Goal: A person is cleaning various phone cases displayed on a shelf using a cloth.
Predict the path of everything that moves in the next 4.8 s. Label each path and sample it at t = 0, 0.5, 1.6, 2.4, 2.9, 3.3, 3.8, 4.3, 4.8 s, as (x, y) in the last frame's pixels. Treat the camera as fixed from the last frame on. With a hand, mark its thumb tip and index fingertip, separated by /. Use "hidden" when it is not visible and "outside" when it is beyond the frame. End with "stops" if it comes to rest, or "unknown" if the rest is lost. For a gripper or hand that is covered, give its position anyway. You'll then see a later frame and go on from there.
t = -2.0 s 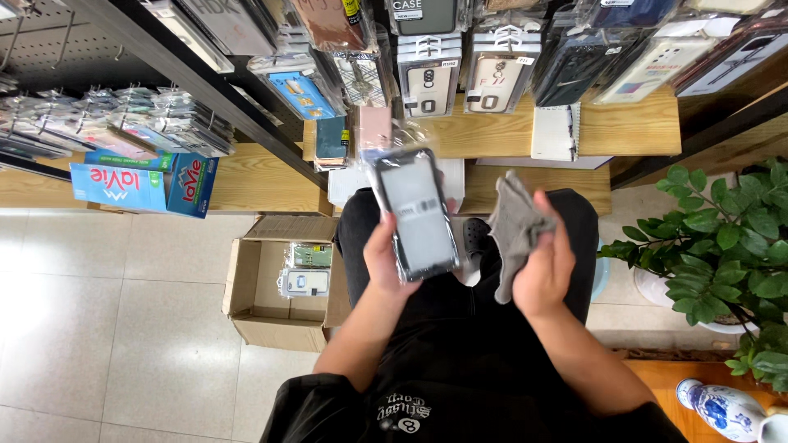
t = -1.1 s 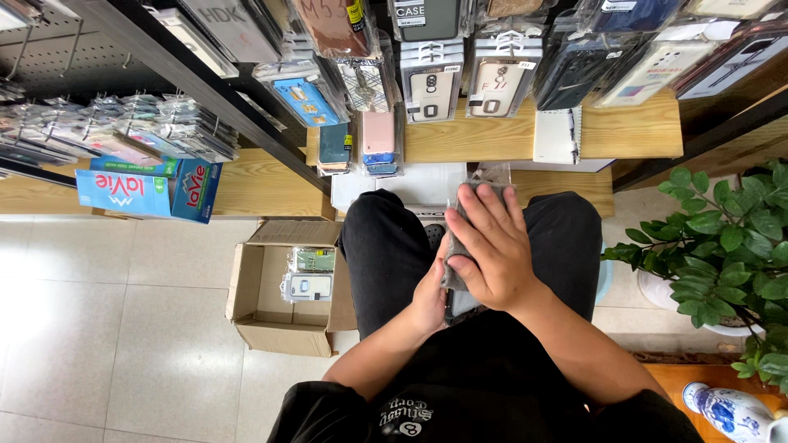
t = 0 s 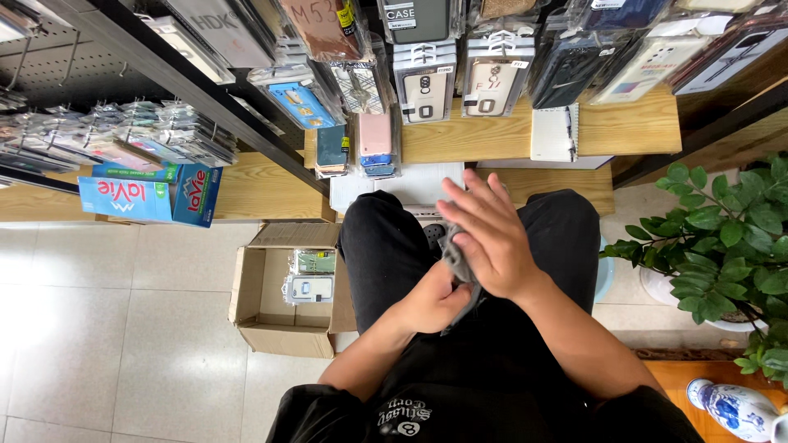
sunflower phone case in plastic bag: (465, 302) (466, 286) (437, 280) (441, 284) (450, 292) (444, 287) (427, 264) (459, 309) (447, 290)
grey cleaning cloth: (458, 256) (491, 230) (498, 232) (468, 243) (467, 245) (469, 238) (491, 222) (428, 247) (472, 214)
left hand: (470, 281)/(487, 250) (468, 280)/(476, 228) (437, 274)/(472, 240) (441, 258)/(449, 196) (441, 264)/(441, 198) (436, 275)/(444, 207) (424, 254)/(423, 193) (439, 262)/(450, 217) (458, 270)/(455, 216)
right hand: (457, 238)/(433, 209) (506, 197)/(482, 176) (521, 185)/(497, 180) (472, 239)/(475, 240) (476, 231)/(469, 207) (465, 238)/(512, 173) (504, 199)/(500, 203) (435, 263)/(420, 250) (470, 232)/(465, 201)

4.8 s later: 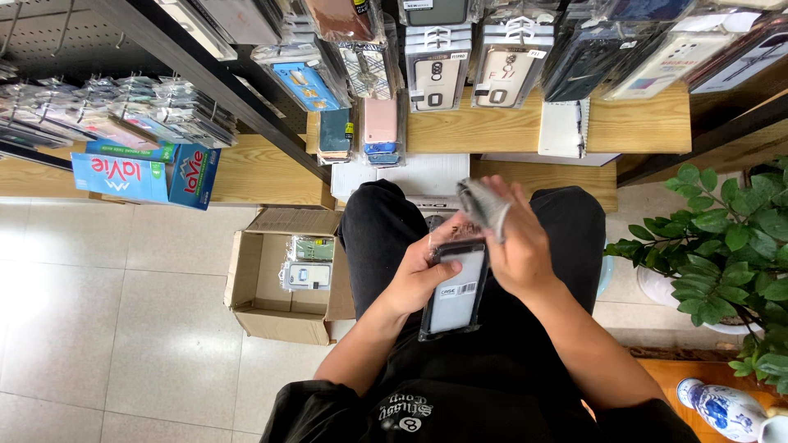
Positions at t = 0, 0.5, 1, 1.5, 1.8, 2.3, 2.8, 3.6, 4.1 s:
sunflower phone case in plastic bag: (454, 285) (459, 302) (462, 291) (438, 276) (431, 259) (441, 235) (435, 243) (411, 219) (419, 221)
grey cleaning cloth: (484, 209) (430, 256) (466, 218) (510, 224) (506, 221) (492, 233) (444, 233) (491, 265) (443, 296)
left hand: (466, 266)/(466, 211) (450, 255)/(458, 199) (465, 273)/(472, 225) (427, 249)/(446, 203) (415, 226)/(432, 176) (433, 238)/(423, 172) (419, 260)/(426, 187) (395, 238)/(387, 160) (406, 227)/(407, 171)
right hand: (482, 228)/(478, 196) (446, 278)/(434, 243) (481, 221)/(470, 197) (519, 205)/(513, 201) (511, 202)/(510, 206) (475, 233)/(478, 232) (454, 242)/(445, 220) (493, 266)/(479, 258) (462, 325)/(437, 289)

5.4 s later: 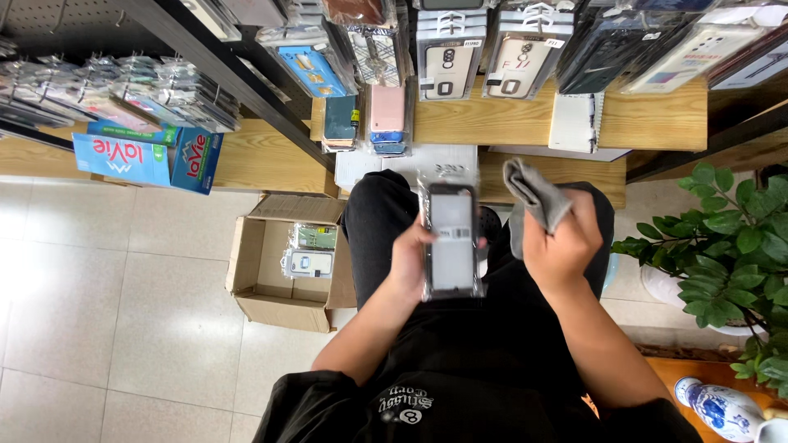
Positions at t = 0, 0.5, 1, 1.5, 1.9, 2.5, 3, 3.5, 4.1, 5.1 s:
sunflower phone case in plastic bag: (451, 237) (458, 219) (467, 263) (475, 263) (446, 244) (447, 236) (431, 200) (450, 233) (446, 243) (463, 271)
grey cleaning cloth: (532, 201) (451, 275) (463, 235) (484, 197) (521, 204) (499, 242) (433, 278) (444, 248) (501, 183) (505, 209)
left hand: (443, 244)/(458, 196) (425, 205)/(468, 197) (445, 231)/(473, 212) (474, 260)/(485, 218) (468, 238)/(431, 189) (439, 224)/(443, 196) (387, 190)/(416, 158) (412, 217)/(452, 201) (418, 223)/(450, 204) (463, 280)/(473, 219)
right hand: (533, 198)/(536, 203) (444, 254)/(453, 265) (469, 224)/(441, 211) (493, 192)/(482, 177) (520, 187)/(515, 190) (497, 230)/(497, 244) (426, 264)/(434, 267) (441, 220)/(458, 246) (501, 178)/(509, 185) (509, 191)/(505, 185)

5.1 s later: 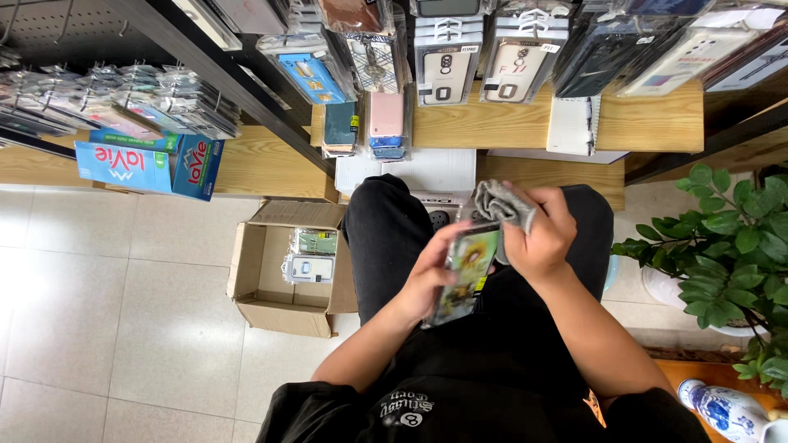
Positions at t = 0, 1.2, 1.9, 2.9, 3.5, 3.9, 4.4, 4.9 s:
sunflower phone case in plastic bag: (463, 273) (457, 275) (469, 287) (444, 239) (444, 243) (457, 235) (463, 229) (476, 236)
grey cleaning cloth: (504, 210) (539, 202) (506, 212) (486, 250) (503, 204) (470, 261) (482, 238) (459, 238)
left hand: (464, 281)/(472, 221) (458, 287)/(469, 213) (464, 294)/(485, 229) (422, 217)/(422, 189) (426, 219)/(432, 196) (418, 212)/(437, 205) (431, 221)/(464, 205) (423, 234)/(469, 227)
right hand: (507, 193)/(503, 187) (537, 195)/(546, 204) (508, 200)/(506, 199) (481, 249)/(481, 244) (502, 195)/(505, 193) (466, 252)/(469, 253) (484, 233)/(487, 238) (457, 237)/(459, 230)

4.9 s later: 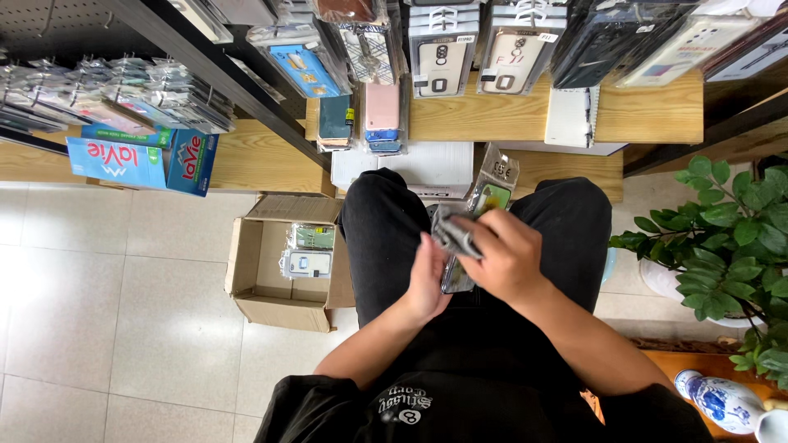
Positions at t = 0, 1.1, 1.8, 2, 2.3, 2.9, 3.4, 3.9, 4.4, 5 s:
sunflower phone case in plastic bag: (474, 231) (463, 259) (469, 253) (458, 269) (453, 267) (446, 223) (486, 132) (495, 115) stops
grey cleaning cloth: (457, 234) (474, 228) (478, 208) (512, 184) (475, 225) (539, 206) (529, 192) (527, 197) (525, 194) (490, 216)
left hand: (420, 230)/(467, 222) (462, 256)/(456, 213) (461, 266)/(478, 228) (458, 275)/(477, 216) (456, 263)/(466, 230) (445, 208)/(445, 190) (472, 109)/(463, 110) (502, 151)/(490, 122) (485, 151)/(493, 125) (480, 209)/(475, 208)
right hand: (455, 234)/(457, 226) (480, 222)/(486, 224) (485, 200)/(478, 195) (510, 181)/(514, 186) (483, 216)/(480, 216) (555, 186)/(549, 184) (556, 172)/(539, 174) (549, 177)/(535, 177) (548, 173)/(534, 174) (497, 201)/(491, 203)

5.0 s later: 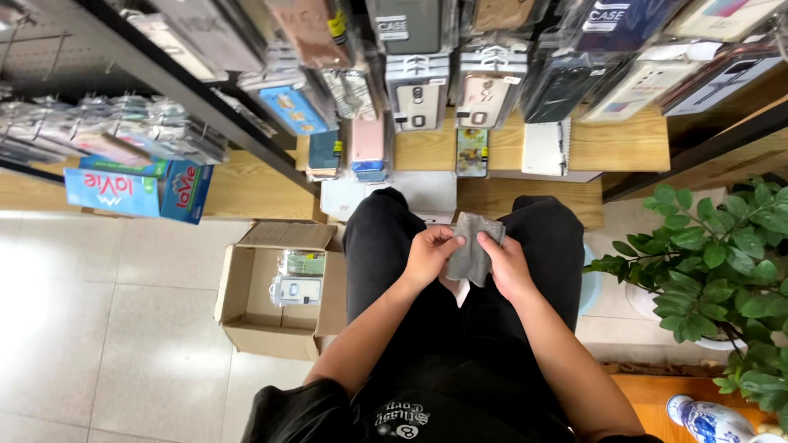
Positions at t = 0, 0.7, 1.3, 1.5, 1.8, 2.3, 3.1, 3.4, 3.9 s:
grey cleaning cloth: (473, 247) (484, 247) (493, 240) (498, 242) (494, 248) (460, 254) (426, 267) (425, 270) (428, 258)
pink phone case in plastic bag: (367, 138) (367, 138) (362, 141) (360, 148) (386, 216) (472, 215) (450, 223) (445, 226) (446, 229)
left hand: (463, 241)/(458, 240) (358, 169)/(349, 165) (357, 157)/(348, 159) (355, 170)/(346, 170) (406, 252)/(401, 230) (445, 268)/(452, 215) (415, 225)/(457, 233) (415, 229)/(451, 234) (418, 246)/(443, 252)
right hand: (478, 233)/(473, 235) (485, 236)/(485, 232) (495, 229)/(496, 224) (500, 231)/(502, 229) (491, 241)/(496, 235) (455, 256)/(464, 258) (420, 308)/(411, 269) (416, 320)/(405, 280) (418, 305)/(410, 254)

